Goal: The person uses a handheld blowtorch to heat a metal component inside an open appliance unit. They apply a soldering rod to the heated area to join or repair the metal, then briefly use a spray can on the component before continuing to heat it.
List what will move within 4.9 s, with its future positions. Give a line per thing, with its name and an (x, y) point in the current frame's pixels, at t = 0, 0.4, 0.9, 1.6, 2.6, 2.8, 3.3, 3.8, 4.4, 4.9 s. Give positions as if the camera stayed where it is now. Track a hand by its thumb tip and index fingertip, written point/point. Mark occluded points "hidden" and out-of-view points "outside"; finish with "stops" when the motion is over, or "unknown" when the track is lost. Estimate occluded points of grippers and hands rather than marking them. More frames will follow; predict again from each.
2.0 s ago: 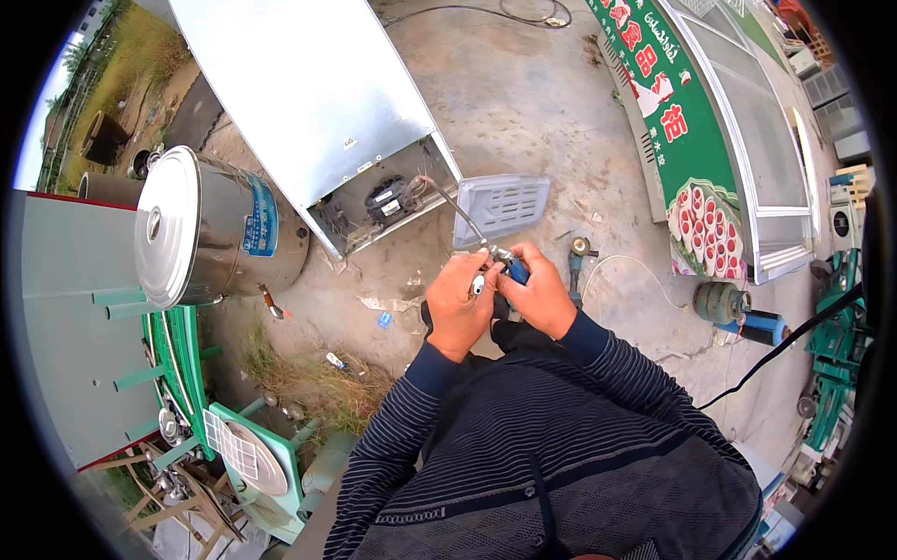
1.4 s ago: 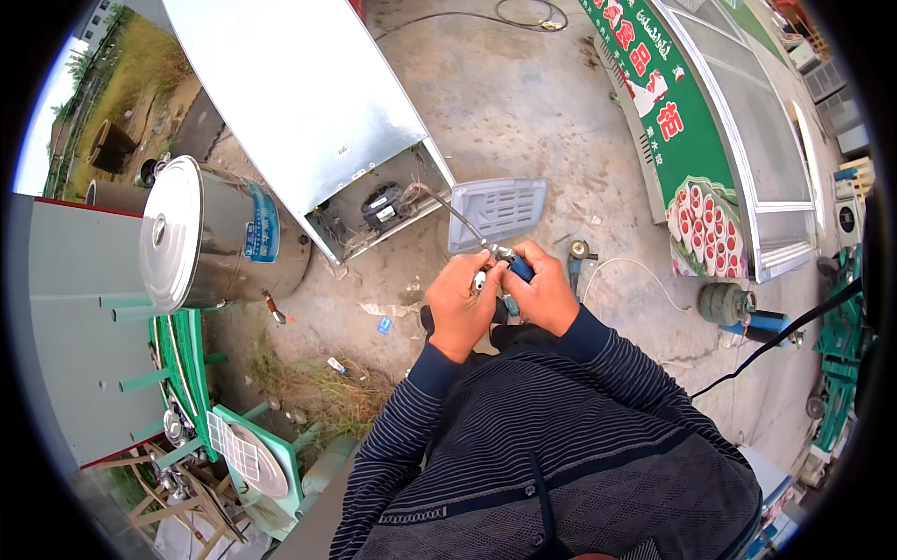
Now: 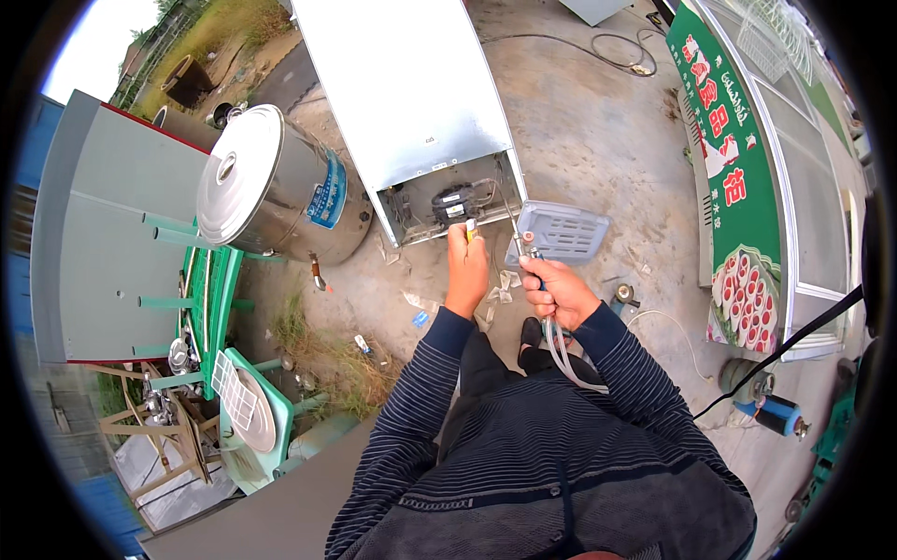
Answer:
blue-handled gas torch: (526, 252) (507, 260) (494, 263) (495, 253) (500, 261) (515, 259) (639, 231) (599, 254) (543, 244) (503, 245)
yellow lighter: (471, 230) (447, 216) (450, 234) (479, 257) (488, 259) (493, 269) (475, 353) (520, 296) (529, 287) (475, 280)
left hand: (475, 233)/(479, 232) (445, 216)/(456, 236) (442, 226)/(456, 235) (497, 249)/(492, 248) (502, 252)/(499, 248) (507, 260)/(500, 254) (483, 355)/(486, 356) (528, 298)/(524, 302) (534, 286)/(532, 290) (480, 276)/(477, 274)
right hand: (525, 259)/(531, 270) (509, 272)/(516, 283) (496, 272)/(500, 281) (496, 265)/(500, 277) (503, 268)/(502, 282) (520, 256)/(518, 270) (645, 232)/(627, 234) (606, 260)/(590, 255) (548, 246)/(537, 248) (507, 248)/(499, 253)

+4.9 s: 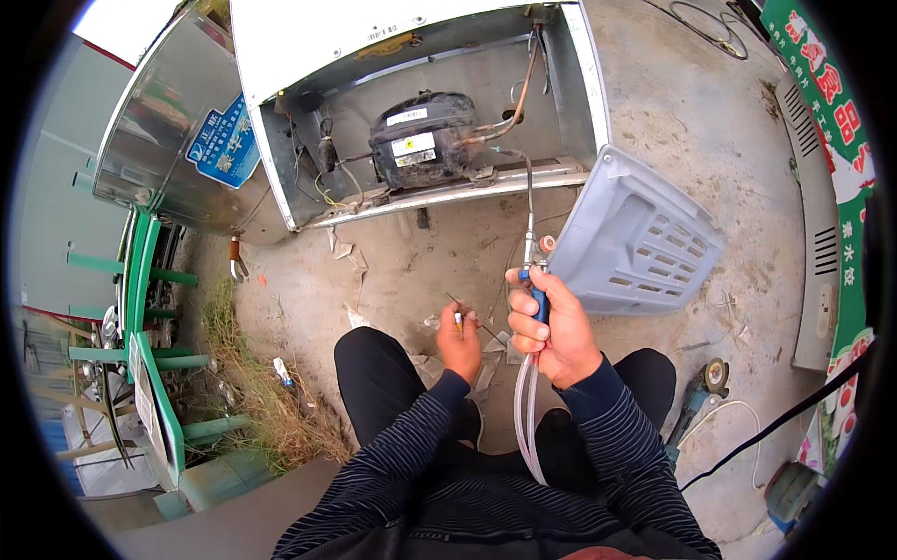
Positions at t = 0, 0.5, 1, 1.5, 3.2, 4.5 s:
yellow lighter: (458, 321) (476, 336) (387, 360) (421, 283) (427, 282) (435, 279)
thin brazing rod: (476, 322) (471, 322) (403, 317) (426, 265) (435, 252) (441, 245)
left hand: (470, 314)/(466, 308) (486, 332)/(484, 328) (415, 311)/(398, 308) (447, 244)/(433, 230) (436, 248)/(436, 228) (437, 247)/(442, 226)

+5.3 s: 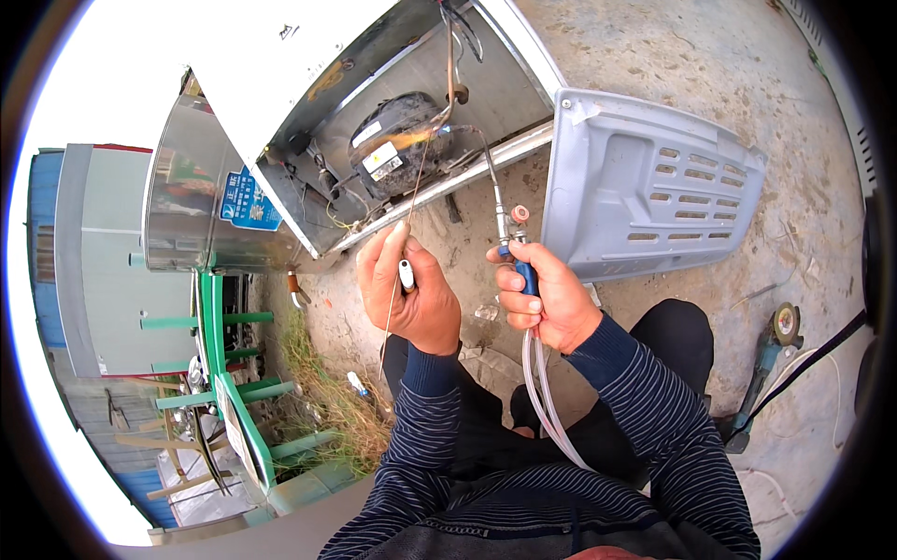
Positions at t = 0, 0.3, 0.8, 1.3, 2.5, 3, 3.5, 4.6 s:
yellow lighter: (406, 274) (406, 272) (406, 270) (406, 271) (403, 264) (403, 261) (401, 259) (397, 249)
left hand: (404, 242)/(400, 224) (404, 241)/(400, 223) (405, 239)/(401, 219) (403, 239)/(400, 220) (407, 231)/(398, 215) (406, 229)/(400, 212) (406, 227)/(398, 212) (397, 218)/(393, 201)

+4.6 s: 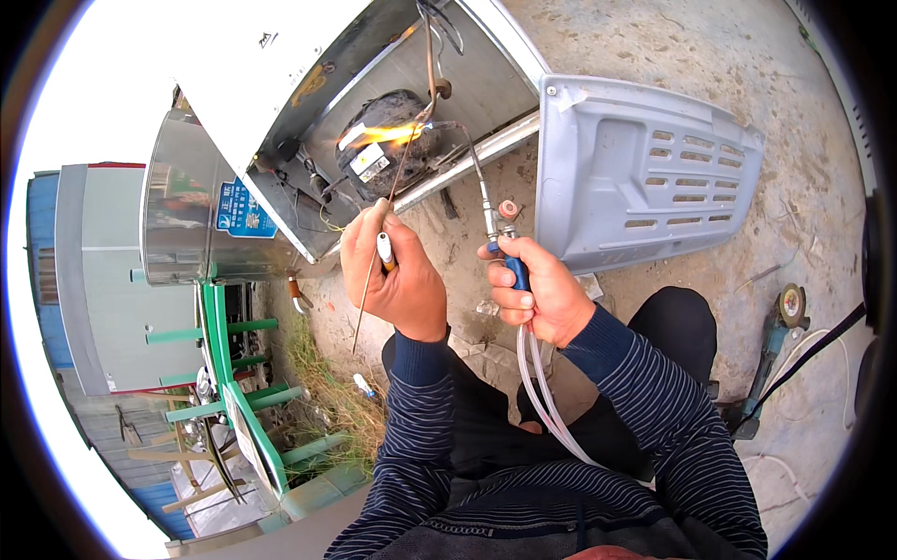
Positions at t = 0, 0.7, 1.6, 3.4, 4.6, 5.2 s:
blue-handled gas torch: hidden (494, 230) (501, 229) (506, 231) (431, 261) (378, 264)
yellow lighter: (385, 251) (390, 248) (387, 239) (388, 237) (346, 345) (309, 316)
thin brazing rod: (381, 234) (386, 232) (382, 230) (377, 232) (338, 329) (304, 313)
left hand: (384, 220)/(378, 202) (390, 218)/(385, 201) (389, 209)/(382, 194) (394, 207)/(382, 191) (342, 325)/(333, 317) (306, 297)/(302, 289)

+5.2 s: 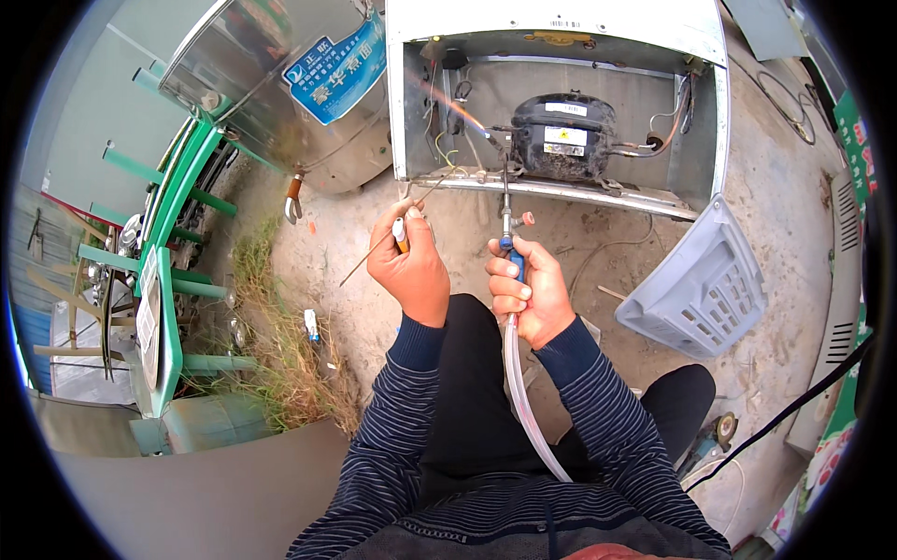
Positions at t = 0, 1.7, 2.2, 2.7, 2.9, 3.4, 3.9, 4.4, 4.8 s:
blue-handled gas torch: (507, 228) (511, 225) (511, 225) (511, 225) (512, 229) (673, 264) (639, 258) (638, 252) (638, 250)
yellow lighter: (401, 235) (391, 195) (393, 195) (396, 191) (388, 199) (412, 245) (513, 244) (581, 222) (590, 218)
thin brazing rod: (395, 228) (409, 176) (411, 176) (412, 175) (406, 178) (432, 221) (531, 222) (586, 203) (589, 206)
left hand: (413, 213)/(411, 201) (408, 177)/(407, 169) (411, 175)/(410, 168) (413, 173)/(414, 166) (404, 178)/(405, 171) (431, 221)/(436, 207) (531, 219)/(532, 204) (591, 198)/(604, 181) (604, 194)/(610, 179)

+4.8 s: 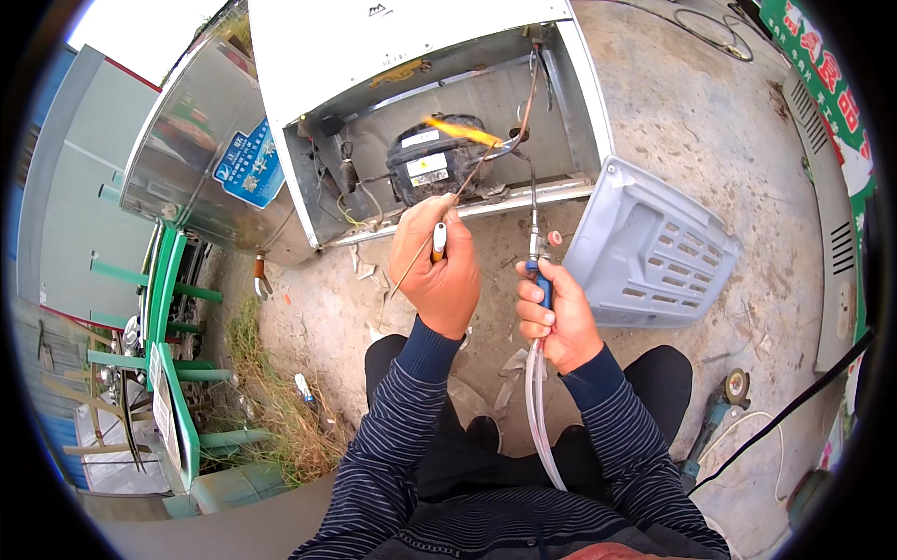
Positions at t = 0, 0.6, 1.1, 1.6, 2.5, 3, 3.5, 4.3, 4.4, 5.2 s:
blue-handled gas torch: (535, 248) (564, 284) (769, 347) (755, 471) (793, 430) (793, 392) (793, 366) (741, 203) (722, 184) (487, 175)
yellow lighter: (439, 241) (421, 358) (586, 382) (636, 393) (739, 410) (733, 383) (729, 366) (643, 272) (621, 263) (425, 373)
thin brazing rod: (433, 230) (444, 331) hidden hidden hidden hidden hidden hidden hidden hidden
small white bottle with yellow label: hidden (628, 392) (628, 392) (621, 404) (765, 416) (758, 400) (755, 374) (688, 253) (664, 242) (420, 356)
left hand: (448, 213)/(447, 197) (431, 344)/(434, 334) (587, 380)/(604, 371) (610, 389)/(617, 389) (739, 427)/(765, 400) (733, 420)/(747, 400) (738, 397)/(751, 375) (679, 305)/(683, 247) (656, 291)/(658, 233) (446, 355)/(426, 344)
right hand: (546, 262)/(525, 270) (569, 297)/(551, 312) (770, 364)/(757, 361) (749, 482)/(745, 477) (777, 422)/(775, 429) (778, 398)/(797, 382) (775, 380)/(790, 363) (718, 242)/(739, 194) (695, 228)/(719, 176) (499, 194)/(498, 156)

